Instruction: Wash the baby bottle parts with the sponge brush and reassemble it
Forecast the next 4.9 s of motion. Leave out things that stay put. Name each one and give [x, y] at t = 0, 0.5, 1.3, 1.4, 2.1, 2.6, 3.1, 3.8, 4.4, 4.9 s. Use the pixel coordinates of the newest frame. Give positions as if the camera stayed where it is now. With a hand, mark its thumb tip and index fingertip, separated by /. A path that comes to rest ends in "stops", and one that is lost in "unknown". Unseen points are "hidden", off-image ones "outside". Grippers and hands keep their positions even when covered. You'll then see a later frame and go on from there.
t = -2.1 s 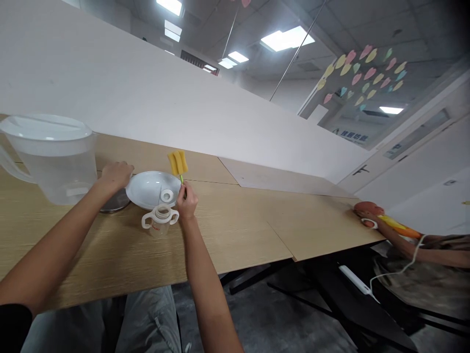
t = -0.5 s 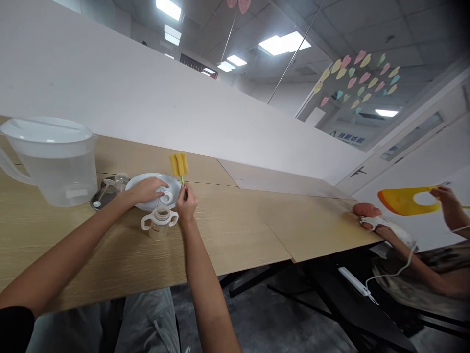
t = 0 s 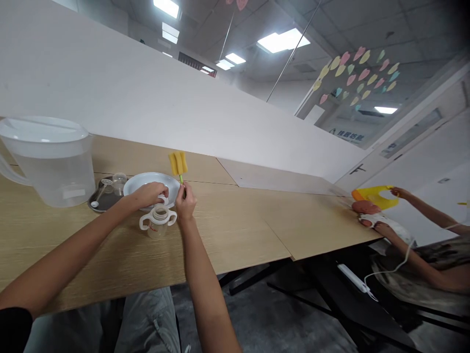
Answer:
yellow sponge brush with green handle: [178, 167] [178, 167] [167, 171] [168, 171] [168, 175] [183, 170] [182, 170] [179, 171] [168, 177] [185, 173]
white bottle collar ring: [162, 197] [160, 173] [155, 161] [160, 161] [160, 165] [143, 178] [148, 194] [146, 194] stops
clear silicone bottle nipple: hidden hidden hidden hidden hidden hidden hidden [166, 184] [157, 160] [117, 183]
left hand: [162, 200]/[165, 197] [159, 170]/[161, 168] [151, 156]/[155, 151] [154, 158]/[161, 154] [163, 166]/[161, 162] [149, 184]/[148, 175] [145, 199]/[150, 191] [167, 188]/[169, 187] [159, 159]/[156, 154] [111, 194]/[112, 190]
right hand: [181, 187]/[180, 182] [181, 186]/[180, 182] [173, 188]/[173, 184] [175, 188]/[174, 183] [173, 190]/[172, 185] [181, 187]/[181, 188] [183, 187]/[180, 191] [181, 186]/[179, 191] [176, 189]/[176, 187] [186, 186]/[182, 193]

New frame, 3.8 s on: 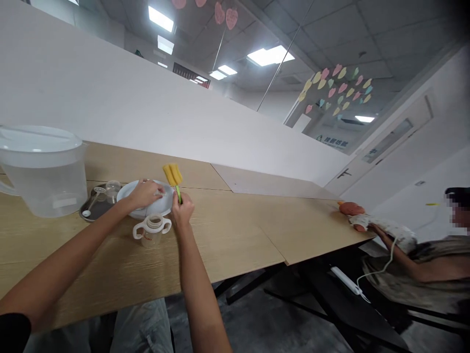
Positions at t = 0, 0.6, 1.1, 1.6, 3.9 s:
yellow sponge brush with green handle: [174, 178] [162, 184] [180, 180] stops
white bottle collar ring: [140, 202] [138, 203] [138, 203] [138, 203] [108, 205]
clear silicone bottle nipple: [161, 191] [152, 168] [111, 191] hidden hidden
left hand: [161, 195]/[164, 195] [153, 167]/[151, 162] [104, 203]/[105, 198] unknown

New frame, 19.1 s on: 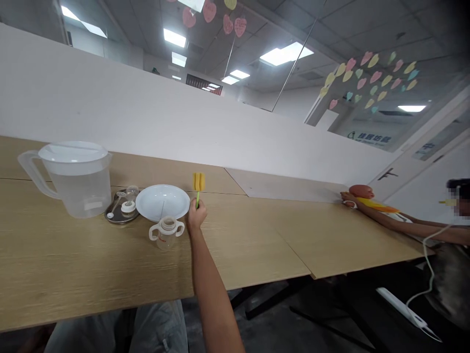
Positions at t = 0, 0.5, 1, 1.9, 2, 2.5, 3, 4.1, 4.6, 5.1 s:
yellow sponge brush with green handle: [199, 185] [199, 186] [199, 185] [159, 192] [156, 193] [156, 197] [150, 194] [164, 198] [189, 189] [191, 191]
clear baby bottle with white handles: [167, 232] [167, 232] [165, 230] [132, 186] [130, 187] [130, 186] [139, 189] [136, 188] [136, 187] [154, 205]
right hand: [196, 199]/[192, 207] [195, 199]/[191, 206] [196, 198]/[191, 204] [174, 204]/[173, 204] [172, 204]/[172, 206] [168, 205]/[173, 211] [164, 206]/[169, 209] [191, 203]/[193, 212] [206, 204]/[200, 211] [203, 203]/[199, 208]

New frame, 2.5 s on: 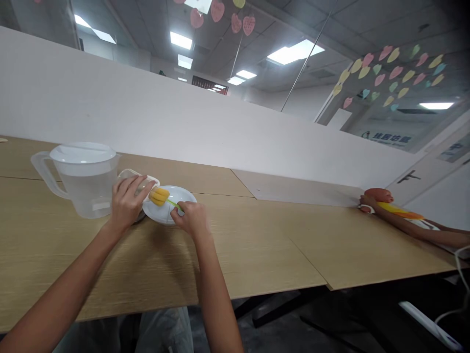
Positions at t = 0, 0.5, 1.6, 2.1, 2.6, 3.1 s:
yellow sponge brush with green handle: [162, 198] [156, 195] [170, 199] [196, 190] [198, 192] [193, 193]
clear baby bottle with white handles: [137, 186] [146, 190] [143, 189] [143, 188] [160, 206] [188, 242]
left hand: [146, 192]/[155, 183] [155, 198]/[168, 191] [148, 195]/[159, 188] [155, 194]/[140, 175] [171, 215]/[156, 194] [193, 253]/[191, 230]
right hand: [175, 206]/[179, 213] [171, 208]/[176, 210] [198, 204]/[200, 214] [213, 206]/[207, 212] [210, 205]/[206, 209] [202, 208]/[199, 213]

